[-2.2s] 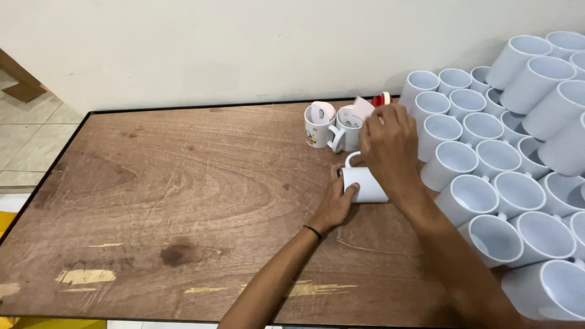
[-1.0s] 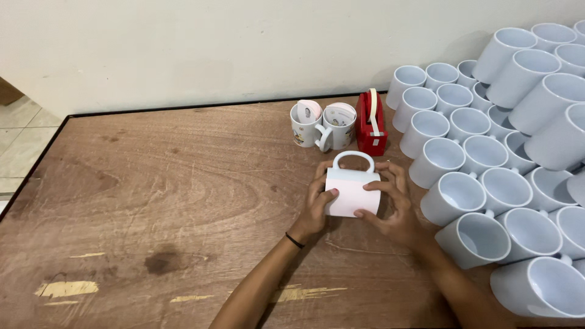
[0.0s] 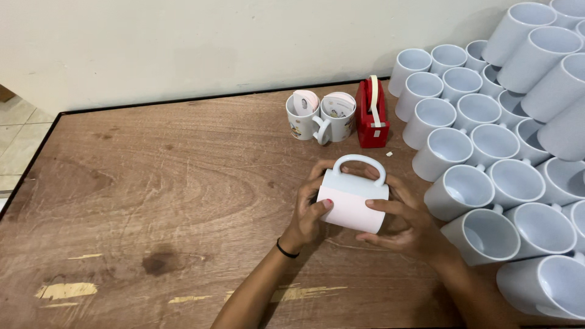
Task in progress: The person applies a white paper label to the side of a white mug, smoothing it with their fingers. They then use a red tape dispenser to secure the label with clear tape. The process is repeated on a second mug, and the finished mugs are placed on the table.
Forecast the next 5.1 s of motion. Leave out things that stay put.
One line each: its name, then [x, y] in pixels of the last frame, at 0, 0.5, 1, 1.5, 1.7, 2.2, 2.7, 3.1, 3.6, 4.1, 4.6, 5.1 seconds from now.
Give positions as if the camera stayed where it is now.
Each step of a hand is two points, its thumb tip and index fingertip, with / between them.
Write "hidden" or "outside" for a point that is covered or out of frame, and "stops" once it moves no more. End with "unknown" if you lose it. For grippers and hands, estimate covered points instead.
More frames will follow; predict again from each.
plain white mug: [353, 199] [359, 208] [356, 196] [358, 200] [358, 201] [359, 201] [360, 202] [359, 204] [350, 208] stops
pale pink paper label: [351, 209] [355, 222] [357, 192] [359, 195] [359, 195] [360, 197] [361, 197] [359, 199] [351, 204] stops
left hand: [330, 204]/[345, 191] [332, 222]/[350, 198] [333, 191]/[348, 180] [343, 198]/[351, 174] [347, 205]/[350, 174] [349, 210]/[345, 174] [351, 211]/[347, 174] [348, 212]/[343, 177] [339, 218]/[335, 184] [335, 212]/[330, 184] [345, 214]/[337, 187] [341, 215]/[336, 186]
right hand: [361, 239]/[367, 205] [363, 245]/[372, 222] [367, 220]/[377, 177] [367, 221]/[373, 179] [367, 222]/[373, 178] [368, 224]/[372, 179] [371, 224]/[373, 179] [372, 225]/[373, 181] [362, 230]/[364, 187] [394, 181]/[361, 175] [380, 122]/[385, 115] [379, 116]/[379, 118]

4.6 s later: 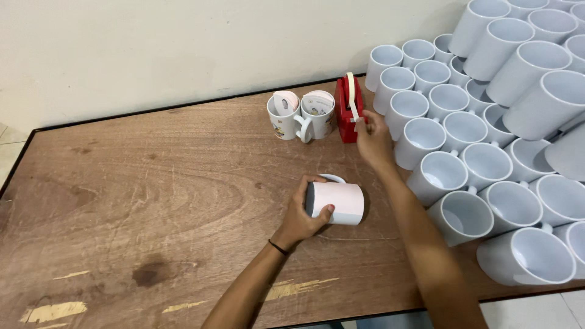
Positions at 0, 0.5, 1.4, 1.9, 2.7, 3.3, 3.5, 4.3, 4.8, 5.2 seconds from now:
plain white mug: [335, 203] [332, 204] [331, 204] [330, 204] [330, 204] [331, 204] [331, 204] [332, 204] [335, 206] [350, 221]
pale pink paper label: [338, 198] [335, 199] [334, 199] [333, 199] [332, 200] [333, 202] [333, 201] [334, 200] [337, 203] [354, 226]
small piece of tape: hidden hidden [359, 123] [362, 130] [336, 217] [336, 217] [335, 217] hidden hidden hidden
left hand: [332, 208]/[323, 183] [328, 209]/[322, 182] [326, 209]/[321, 182] [325, 208]/[319, 183] [327, 210]/[319, 185] [327, 212]/[319, 186] [327, 211]/[319, 186] [327, 208]/[320, 184] [330, 215]/[321, 183] [345, 246]/[336, 208]
right hand: [359, 118]/[364, 111] [359, 112]/[359, 115] [357, 127]/[369, 126] [367, 131]/[373, 126] [335, 218]/[347, 226] [336, 217]/[346, 227] [336, 216]/[347, 233] [330, 214]/[372, 188] [338, 209]/[382, 189] [367, 198]/[348, 201]

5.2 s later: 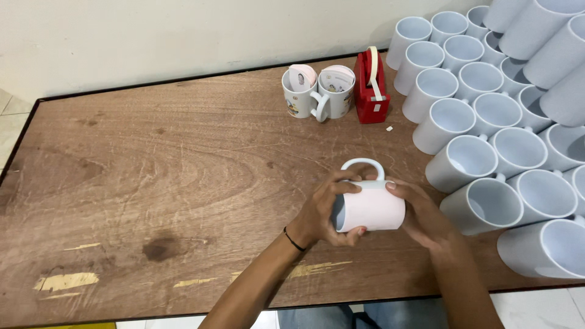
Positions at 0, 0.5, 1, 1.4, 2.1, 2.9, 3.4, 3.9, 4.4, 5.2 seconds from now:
plain white mug: [369, 204] [371, 190] [354, 179] [348, 177] [340, 176] [342, 178] [342, 181] [338, 197] [332, 217] [331, 217]
pale pink paper label: [374, 208] [372, 195] [355, 185] [350, 184] [343, 187] [345, 189] [343, 191] [333, 204] [328, 220] [328, 220]
small piece of tape: hidden hidden hidden hidden hidden [380, 103] [381, 106] [348, 171] hidden hidden
left hand: [365, 229]/[357, 189] [359, 210]/[359, 173] [336, 171]/[338, 156] [332, 168]/[334, 156] [329, 174]/[326, 153] [331, 176]/[329, 156] [330, 174]/[330, 155] [330, 184]/[338, 168] [331, 188]/[345, 187] [332, 189]/[340, 193]
right hand: [388, 180]/[366, 182] [390, 170]/[373, 164] [370, 163]/[363, 152] [365, 161]/[357, 152] [373, 89]/[374, 90] [384, 106]/[397, 103] [383, 116]/[402, 89] [350, 171]/[357, 157] [339, 212]/[350, 207] [337, 210]/[344, 199]

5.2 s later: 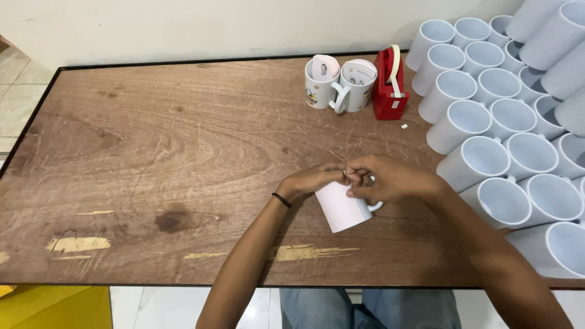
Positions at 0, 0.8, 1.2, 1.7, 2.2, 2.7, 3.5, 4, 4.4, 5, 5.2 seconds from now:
plain white mug: [345, 204] [345, 206] [345, 207] [345, 207] [344, 207] [347, 205] [359, 172] [362, 174] stops
pale pink paper label: [341, 207] [341, 209] [341, 210] [341, 210] [341, 210] [343, 208] [351, 172] [355, 172] [358, 178] stops
left hand: [349, 176]/[355, 182] [349, 175]/[356, 182] [349, 178]/[356, 183] [349, 179]/[355, 183] [349, 186]/[364, 181] [349, 187]/[365, 181] [367, 164]/[344, 142] [356, 149]/[337, 139] [360, 159]/[336, 142] stops
right hand: [353, 196]/[361, 186] [345, 201]/[348, 184] [346, 200]/[348, 184] [346, 198]/[349, 181] [352, 201]/[351, 180] [363, 196]/[354, 177] [373, 179]/[381, 154] [373, 178]/[384, 154] [375, 175]/[386, 157] [375, 183]/[384, 157] [376, 181]/[385, 156]

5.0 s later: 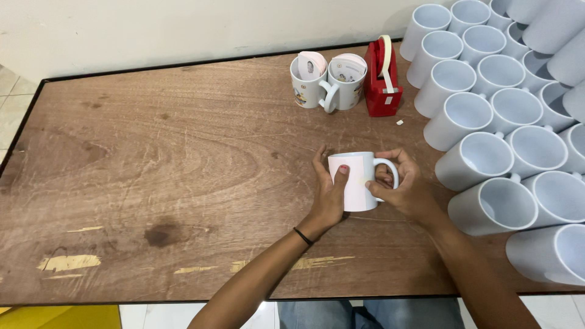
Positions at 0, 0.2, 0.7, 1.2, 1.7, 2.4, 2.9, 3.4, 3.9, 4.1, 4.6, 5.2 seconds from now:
plain white mug: [354, 182] [354, 181] [354, 182] [354, 183] [355, 182] [372, 184] stops
pale pink paper label: [347, 184] [349, 183] [349, 184] [350, 185] [350, 186] [378, 183] [376, 186] stops
left hand: [347, 162]/[323, 143] [348, 165]/[323, 144] [347, 165]/[322, 145] [349, 167]/[322, 144] [350, 166]/[323, 144] [354, 187]/[362, 152] [355, 195]/[358, 158] [357, 197]/[355, 158] [358, 199]/[355, 160] [357, 195]/[355, 161] [353, 184]/[352, 160] [357, 199]/[354, 150]
right hand: [368, 186]/[377, 157] [369, 184]/[378, 156] [370, 184]/[380, 157] [371, 179]/[380, 158] [371, 179]/[379, 158] [391, 161]/[385, 156] [388, 163]/[383, 155] stops

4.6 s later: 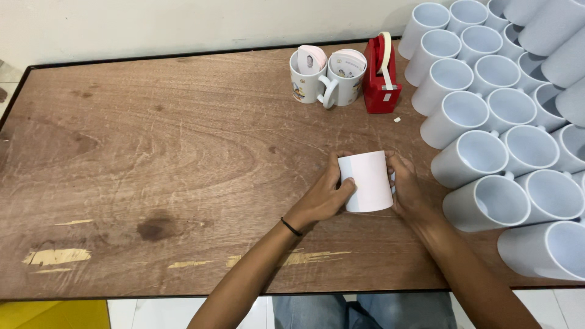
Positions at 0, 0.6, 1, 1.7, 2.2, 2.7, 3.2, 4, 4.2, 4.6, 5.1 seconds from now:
plain white mug: [366, 182] [366, 182] [353, 169] [331, 171] [336, 166] [339, 159] [340, 161] [345, 168] [345, 158] [348, 156] [353, 156]
pale pink paper label: [371, 181] [371, 182] [346, 174] hidden hidden [337, 178] [339, 181] hidden hidden hidden hidden
pale pink paper label: hidden hidden hidden hidden [349, 58] [354, 60] [345, 139] [348, 152] [343, 142] [344, 137] [350, 138]
left hand: [352, 181]/[351, 156] [356, 195]/[353, 147] [366, 183]/[330, 127] [320, 192]/[332, 144] [332, 184]/[329, 146] [339, 157]/[325, 140] [343, 164]/[326, 137] [342, 184]/[343, 144] [340, 172]/[337, 131] [344, 169]/[337, 130] [323, 135]/[329, 126]
right hand: [381, 161]/[374, 157] [384, 160]/[375, 153] [379, 160]/[379, 151] [360, 125]/[364, 116] [356, 65]/[369, 56] [368, 64]/[370, 81] [357, 137]/[352, 147] [352, 151]/[346, 141] [361, 142]/[357, 135] [363, 131]/[348, 138] [366, 134]/[356, 131]

